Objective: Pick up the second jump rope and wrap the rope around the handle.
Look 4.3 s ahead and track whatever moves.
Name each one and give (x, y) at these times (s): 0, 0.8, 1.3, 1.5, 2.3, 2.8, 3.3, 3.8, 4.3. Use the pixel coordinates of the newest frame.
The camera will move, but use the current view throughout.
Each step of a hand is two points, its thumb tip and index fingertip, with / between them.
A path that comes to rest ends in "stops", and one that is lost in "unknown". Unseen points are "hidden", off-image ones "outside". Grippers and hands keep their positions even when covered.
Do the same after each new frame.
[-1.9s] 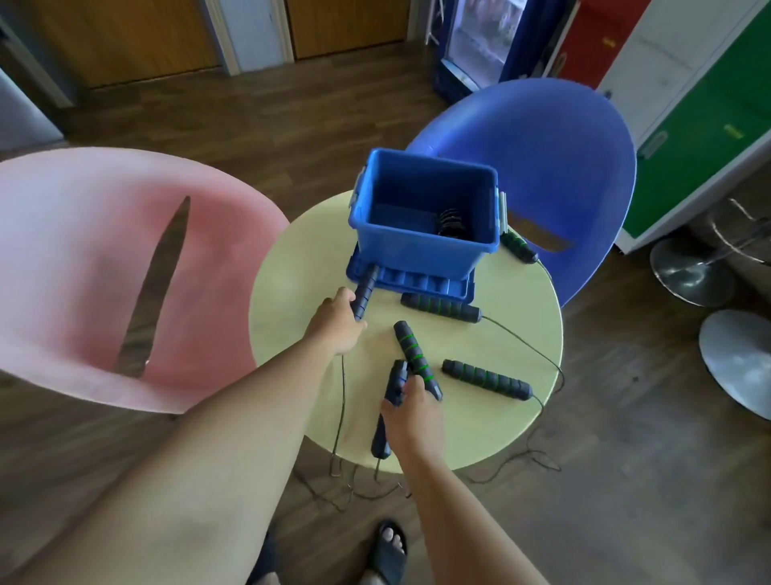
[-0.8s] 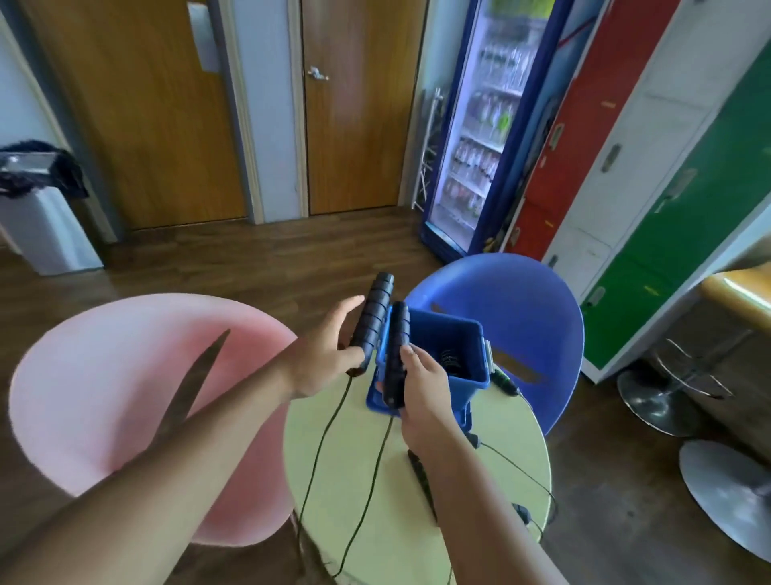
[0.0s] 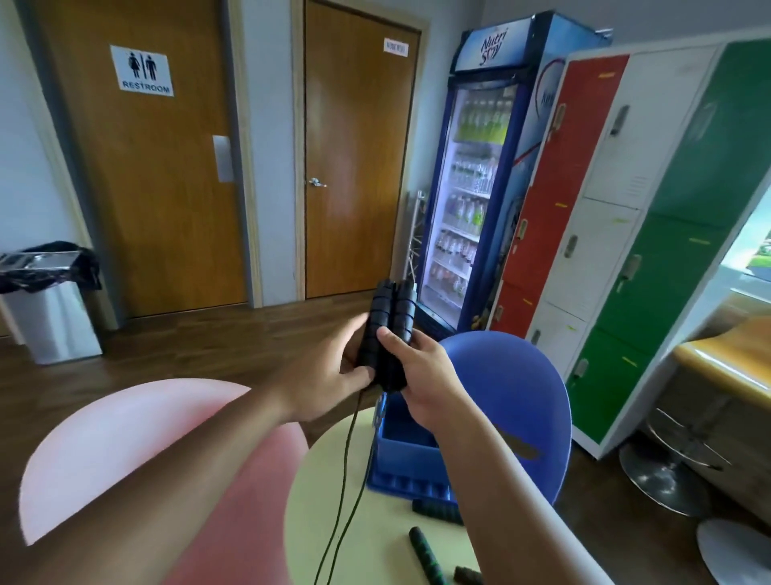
black jump rope with foam handles: (388, 337) (399, 330) (361, 242) (357, 226) (387, 306) (399, 302) (371, 291) (405, 285) (414, 286)
left hand: (374, 364)/(378, 311) (375, 307)/(403, 286) (379, 277)/(384, 278) (395, 242)/(395, 240) (410, 296)/(396, 302) (401, 299)/(399, 307) (373, 306)/(376, 296) (405, 307)/(413, 290) (409, 344)/(418, 298)
right hand: (377, 332)/(375, 334) (410, 352)/(398, 340) (430, 327)/(423, 331) (415, 327)/(407, 336) (466, 298)/(467, 303) (476, 280)/(472, 292) (489, 282)/(484, 298) (453, 262)/(439, 286) (451, 262)/(449, 297)

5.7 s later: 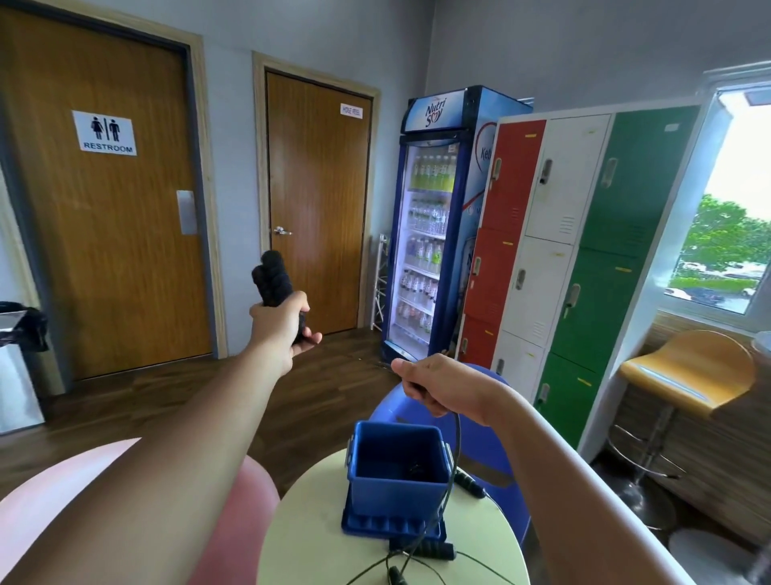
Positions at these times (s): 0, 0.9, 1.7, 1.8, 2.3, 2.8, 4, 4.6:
black jump rope with foam handles: (279, 296) (391, 331) (378, 357) (387, 359) (398, 287) (384, 321) (357, 305) (391, 359)
left hand: (307, 309)/(292, 307) (364, 348)/(390, 332) (355, 365)/(383, 343) (359, 357)/(388, 343) (377, 285)/(391, 289) (374, 330)/(374, 297) (349, 301)/(342, 298) (372, 327)/(368, 339)
right hand: (392, 361)/(423, 395) (417, 346)/(411, 354) (409, 322)/(403, 327) (410, 319)/(407, 324) (412, 333)/(395, 333) (402, 342)/(414, 359) (389, 355)/(400, 374) (405, 317)/(408, 328)

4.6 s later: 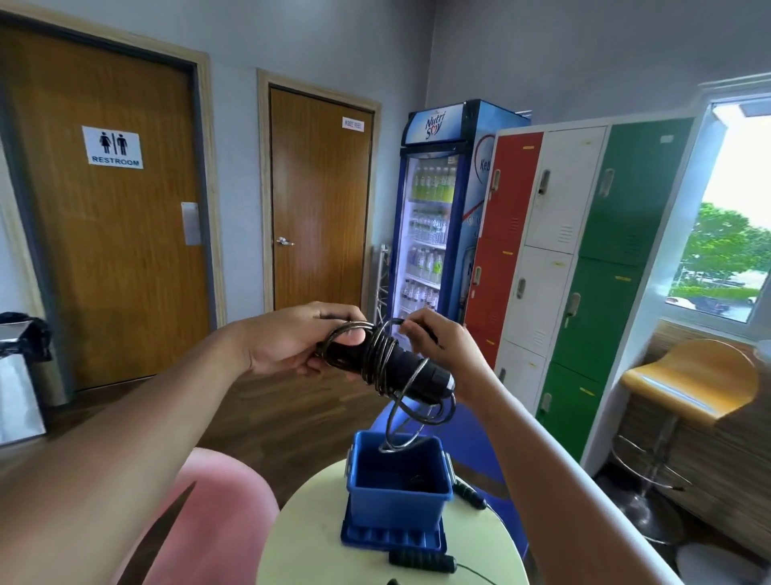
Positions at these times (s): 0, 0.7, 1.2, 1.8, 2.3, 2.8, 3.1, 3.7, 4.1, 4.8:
black jump rope with foam handles: (387, 367) (399, 373) (372, 271) (353, 386) (361, 289) (347, 300) (341, 290) (308, 292) (323, 316) (375, 402)
left hand: (367, 335)/(364, 347) (382, 337)/(380, 352) (349, 248)/(353, 268) (345, 363)/(357, 363) (334, 268)/(352, 292) (336, 285)/(329, 279) (332, 276)/(324, 270) (301, 299)/(287, 279) (316, 322)/(323, 294) (369, 374)/(383, 369)
right hand: (401, 326)/(404, 336) (408, 353)/(420, 339) (370, 398)/(381, 392) (409, 328)/(408, 332) (383, 354)/(379, 360) (386, 350)/(380, 360) (394, 371)/(384, 363) (399, 374)/(407, 410) (420, 337)/(415, 356) (484, 279)/(477, 294)

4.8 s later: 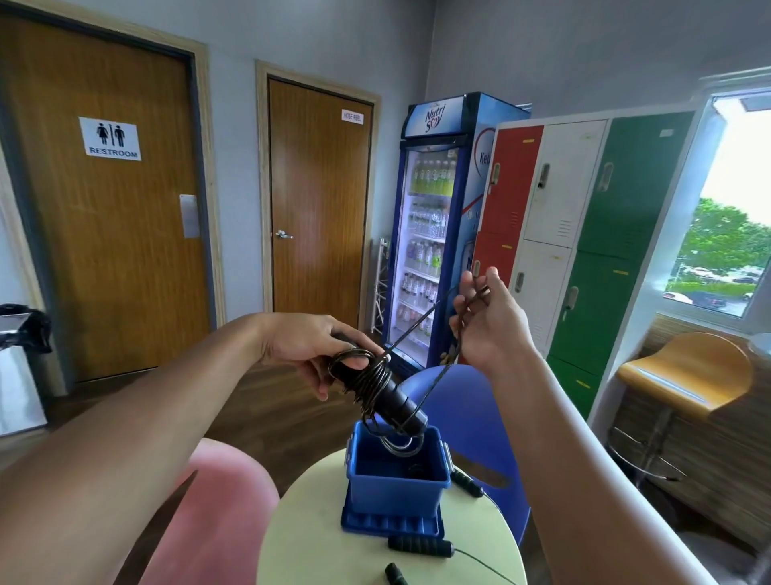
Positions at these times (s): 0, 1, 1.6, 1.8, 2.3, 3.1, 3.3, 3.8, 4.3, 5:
black jump rope with foam handles: (376, 388) (323, 321) (345, 339) (358, 370) (375, 357) (360, 297) (359, 312) (380, 335) (372, 344) (348, 324)
left hand: (370, 360)/(384, 356) (308, 303)/(318, 290) (330, 323)/(341, 309) (355, 351)/(366, 343) (354, 332)/(377, 342) (345, 276)/(346, 291) (344, 284)/(343, 302) (361, 312)/(364, 320) (374, 301)/(367, 308) (327, 289)/(328, 319)
right hand: (484, 269)/(476, 283) (442, 358)/(454, 366) (408, 282)/(411, 288) (442, 255)/(444, 272) (431, 288)/(421, 289) (387, 359)/(393, 365) (401, 335)/(407, 342) (387, 325)/(397, 334) (378, 323)/(389, 340) (373, 301)/(394, 326)

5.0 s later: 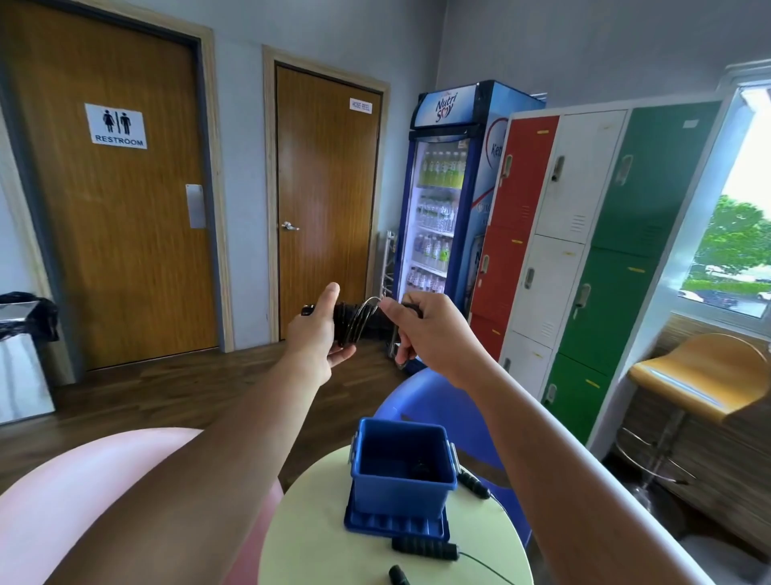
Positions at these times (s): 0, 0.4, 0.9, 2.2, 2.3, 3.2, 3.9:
black jump rope with foam handles: (355, 323) (365, 321) (365, 296) (347, 264) (345, 270) (383, 328) (358, 344)
left hand: (334, 285)/(334, 316) (344, 286)/(344, 320) (338, 266)/(350, 310) (330, 269)/(348, 290) (319, 264)/(332, 289) (364, 276)/(372, 291) (368, 332)/(376, 319)
right hand: (383, 299)/(405, 327) (388, 319)/(406, 341) (403, 348)/(427, 374) (442, 365)/(449, 378) (429, 375)/(435, 388) (395, 287)/(387, 300) (369, 319)/(384, 321)

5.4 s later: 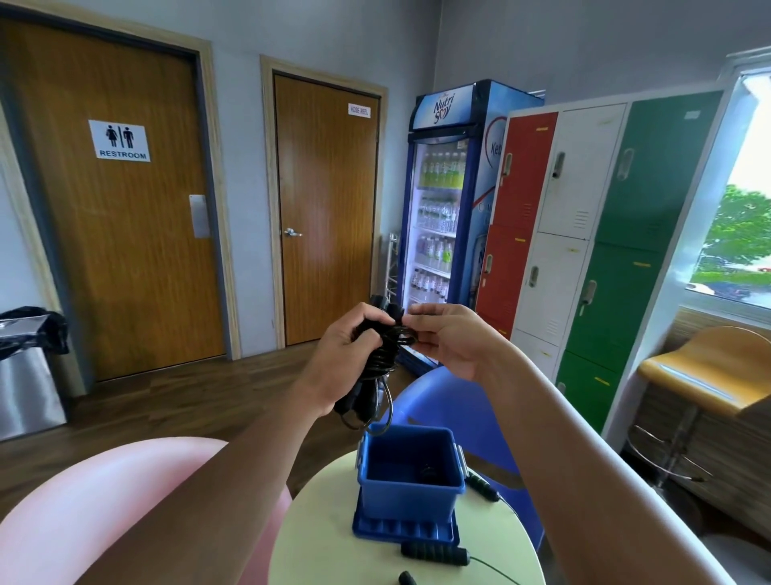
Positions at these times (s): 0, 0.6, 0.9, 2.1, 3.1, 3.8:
black jump rope with foam handles: (373, 359) (376, 360) (368, 364) (400, 373) (407, 348) (410, 356)
left hand: (377, 335)/(393, 328) (391, 339)/(379, 338) (383, 339)/(370, 339) (419, 357)/(410, 347) (410, 300)/(399, 298) (391, 310)/(406, 325)
right hand: (400, 322)/(406, 314) (409, 299)/(400, 297) (402, 303)/(396, 305) (424, 315)/(418, 314) (438, 307)/(411, 318) (428, 298)/(411, 320)

